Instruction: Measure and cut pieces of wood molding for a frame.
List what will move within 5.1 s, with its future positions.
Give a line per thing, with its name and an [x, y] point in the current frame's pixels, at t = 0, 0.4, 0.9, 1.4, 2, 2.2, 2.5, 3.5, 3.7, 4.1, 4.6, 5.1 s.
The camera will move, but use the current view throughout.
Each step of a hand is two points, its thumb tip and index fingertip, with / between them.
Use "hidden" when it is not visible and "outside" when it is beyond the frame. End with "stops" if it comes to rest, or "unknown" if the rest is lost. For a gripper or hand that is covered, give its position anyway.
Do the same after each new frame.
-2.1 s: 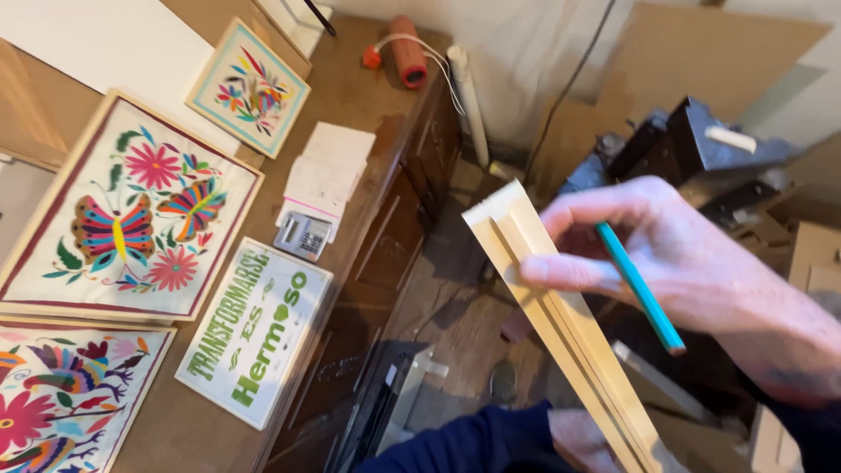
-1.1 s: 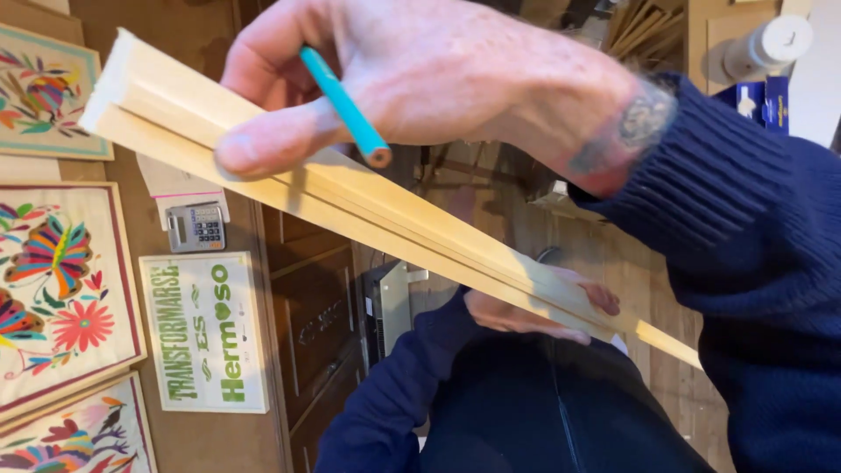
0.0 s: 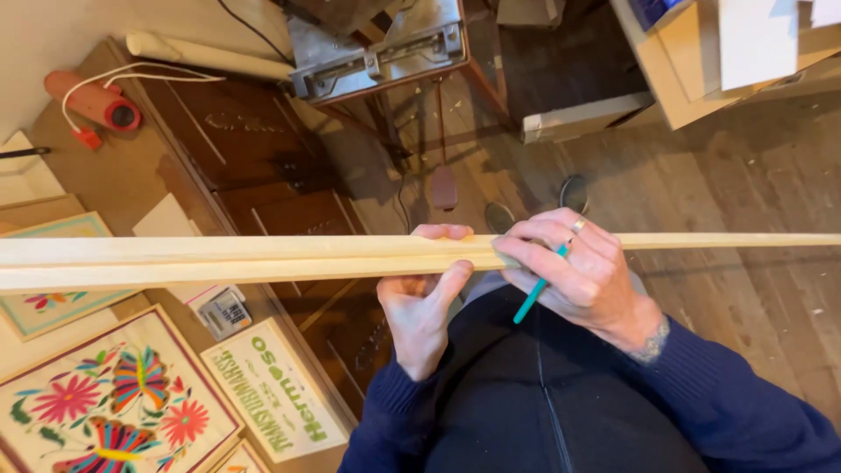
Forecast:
teal pencil: [541, 282] [542, 280] [548, 280] [632, 314] [588, 280] [585, 280] [579, 284] [572, 285] [572, 284] [605, 284] [500, 288] [506, 288]
long wood molding strip: [486, 244] [493, 245] [507, 242] [521, 244] [500, 246] [500, 247] [500, 248] [502, 252] [503, 253] [500, 252] [569, 262] [575, 256]
short wood molding piece: [250, 273] [257, 271] [278, 256] [297, 264] [280, 272] [282, 273] [282, 272] [281, 277] [281, 278] [268, 273] [261, 266] [273, 240]
left hand: [468, 267]/[451, 234] [467, 260]/[450, 229] [463, 257]/[445, 226] [445, 259]/[425, 229] [443, 264]/[422, 232] [442, 266]/[422, 233] [442, 267]/[422, 234] [440, 271]/[420, 239] [438, 272]/[418, 239] [431, 273]/[413, 239] stops
right hand: [503, 261]/[504, 240] [506, 258]/[511, 235] [509, 265]/[521, 238] [600, 282]/[568, 255] [555, 266]/[556, 255] [550, 266]/[552, 256] [542, 272]/[549, 260] [537, 278]/[541, 264] [539, 278]/[542, 264] [560, 276]/[554, 263] [471, 301]/[472, 283] [483, 293]/[487, 276]

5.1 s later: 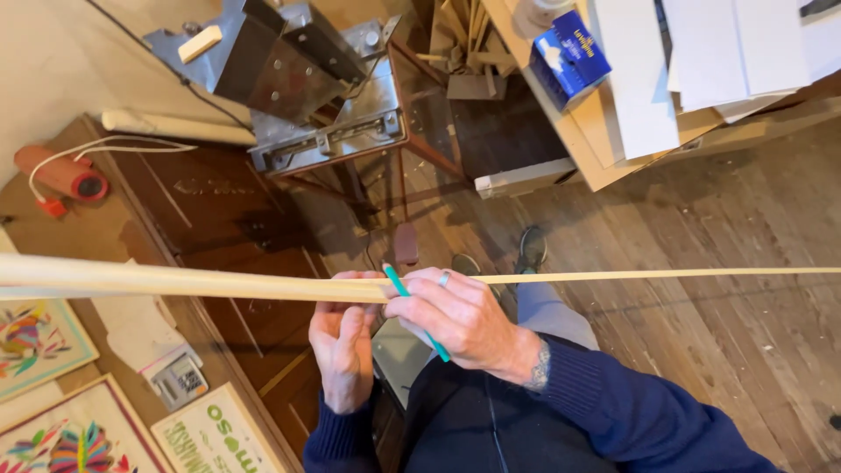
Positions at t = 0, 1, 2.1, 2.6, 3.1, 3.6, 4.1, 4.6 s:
teal pencil: [417, 313] [668, 40] [662, 76] [667, 73] [711, 64] [796, 57] [780, 40] [622, 120]
long wood molding strip: [489, 279] [518, 240] [554, 234] [553, 245] [566, 247] [576, 243] [556, 233] [540, 229]
short wood molding piece: [204, 288] [622, 11] [618, 30] [619, 32] [651, 15] [755, 15] [761, 9] [761, 21]
left hand: [366, 304]/[353, 274] [371, 256]/[362, 242] [371, 246]/[360, 232] [365, 254]/[355, 241] [357, 258]/[351, 246] [361, 248]/[357, 237] [370, 240]/[360, 226] [369, 237]/[360, 218]
right hand: [398, 319]/[395, 303] [643, 71]/[647, 64] [638, 106]/[644, 91] [641, 104]/[649, 88] [682, 91]/[685, 84] [752, 73]/[770, 67] [743, 70]/[754, 59] [609, 149]/[629, 158]

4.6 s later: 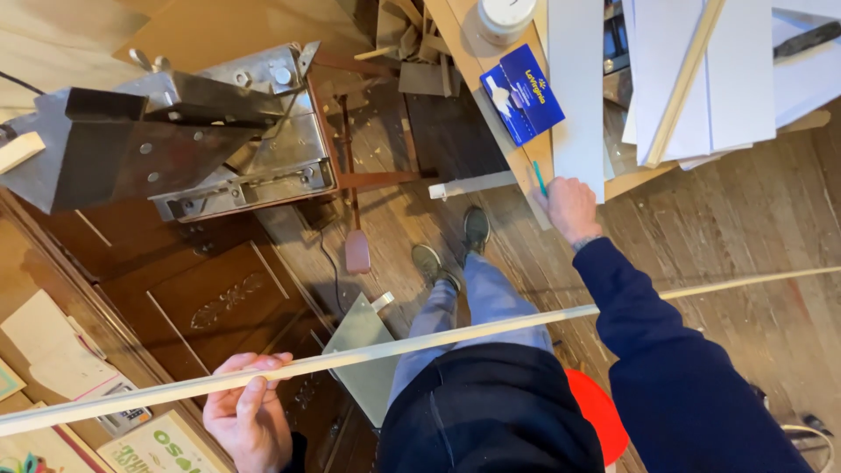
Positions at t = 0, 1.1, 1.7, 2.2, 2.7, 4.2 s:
long wood molding strip: [447, 338] [372, 302] [329, 240] [251, 214] [306, 200] [243, 204]
left hand: [258, 378]/[247, 353] [278, 326]/[274, 310] [169, 285]/[159, 274] [182, 240]/[174, 228] [205, 223]/[202, 214] [231, 222]/[220, 208]
right hand: [533, 195]/[552, 204] [572, 305]/[578, 286] [633, 252]/[640, 256] unknown

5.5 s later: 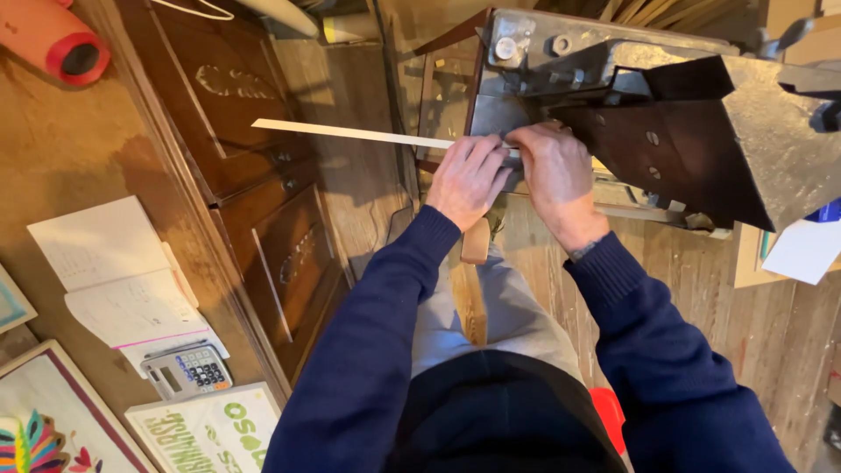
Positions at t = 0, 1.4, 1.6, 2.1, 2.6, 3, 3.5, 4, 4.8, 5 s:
long wood molding strip: [447, 145] [537, 164] [535, 163] [536, 157] [519, 167] [532, 180] [529, 173] [533, 176] [716, 180] [718, 182]
left hand: [506, 174]/[506, 154] [518, 178]/[525, 148] [512, 181]/[522, 149] [518, 179]/[529, 146] [521, 182]/[531, 153] [529, 191]/[538, 162] stops
right hand: [521, 147]/[513, 140] [646, 210]/[652, 177] [639, 203]/[642, 172] [633, 209]/[635, 174] [633, 219]/[627, 197] [628, 214]/[621, 192] [631, 213]/[623, 189] [620, 213]/[619, 194] [631, 204]/[631, 180] [630, 205]/[631, 181]

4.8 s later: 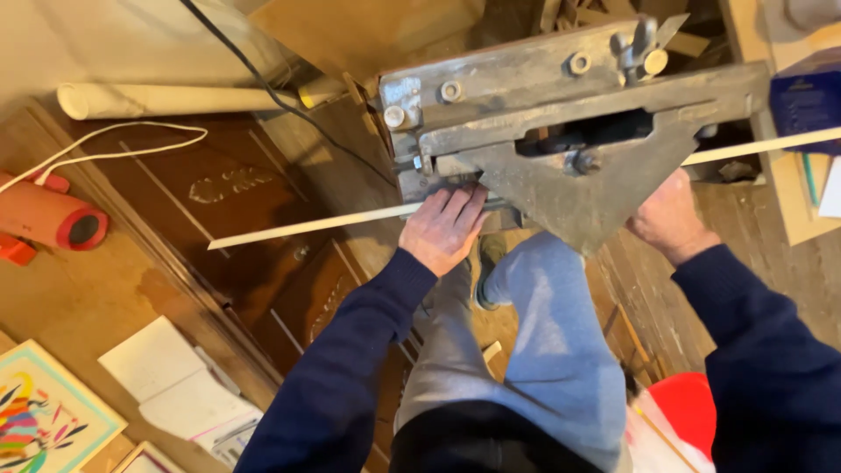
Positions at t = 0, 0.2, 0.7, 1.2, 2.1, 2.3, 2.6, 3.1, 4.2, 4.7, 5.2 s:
long wood molding strip: [690, 159] [692, 161] [684, 156] [683, 156] [687, 156] [682, 156] [683, 155] [691, 151] [665, 163] [672, 162] [676, 166]
left hand: [481, 212]/[483, 183] [482, 213]/[484, 184] [477, 211]/[480, 183] [475, 211]/[479, 180] [478, 212]/[481, 182] [478, 210]/[479, 183] [478, 208]/[481, 179] [474, 208]/[468, 204] [473, 218]/[475, 196] [471, 212]/[473, 194] [465, 211]/[466, 191]
right hand: [617, 195]/[609, 171] [615, 198]/[609, 172] [604, 198]/[603, 175] [606, 197]/[600, 174] [605, 196]/[603, 172] [604, 196]/[602, 175] [608, 193]/[602, 172] [604, 200]/[593, 172] [582, 195]/[595, 186] [563, 195]/[561, 172] [558, 201]/[557, 182]

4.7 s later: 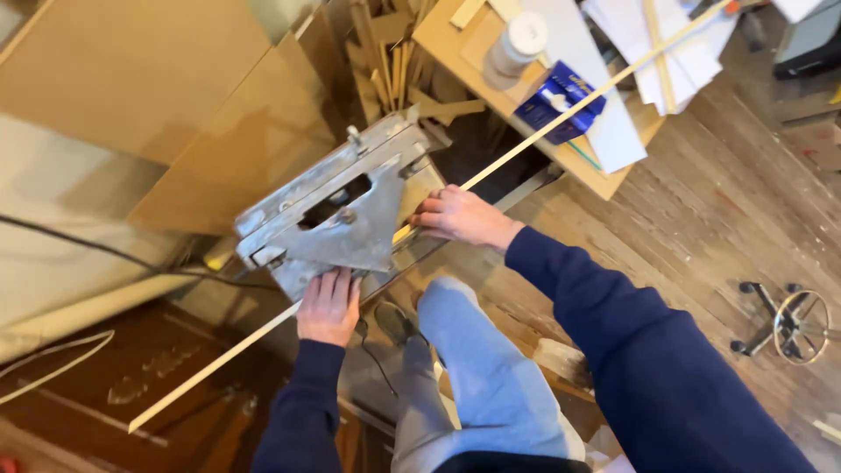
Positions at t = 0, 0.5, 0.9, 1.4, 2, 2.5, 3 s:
long wood molding strip: [484, 173] [492, 174] [490, 177] [557, 131] [613, 139] [780, 85] [807, 139]
left hand: [361, 282]/[353, 268] [357, 284]/[348, 268] [356, 283]/[347, 266] [353, 280]/[343, 264] [348, 279]/[342, 262] stops
right hand: [426, 233]/[415, 218] [425, 240]/[418, 226] [425, 233]/[415, 224] [435, 231]/[418, 223] [514, 246]/[494, 243] [707, 146]/[668, 137] [778, 36]/outside

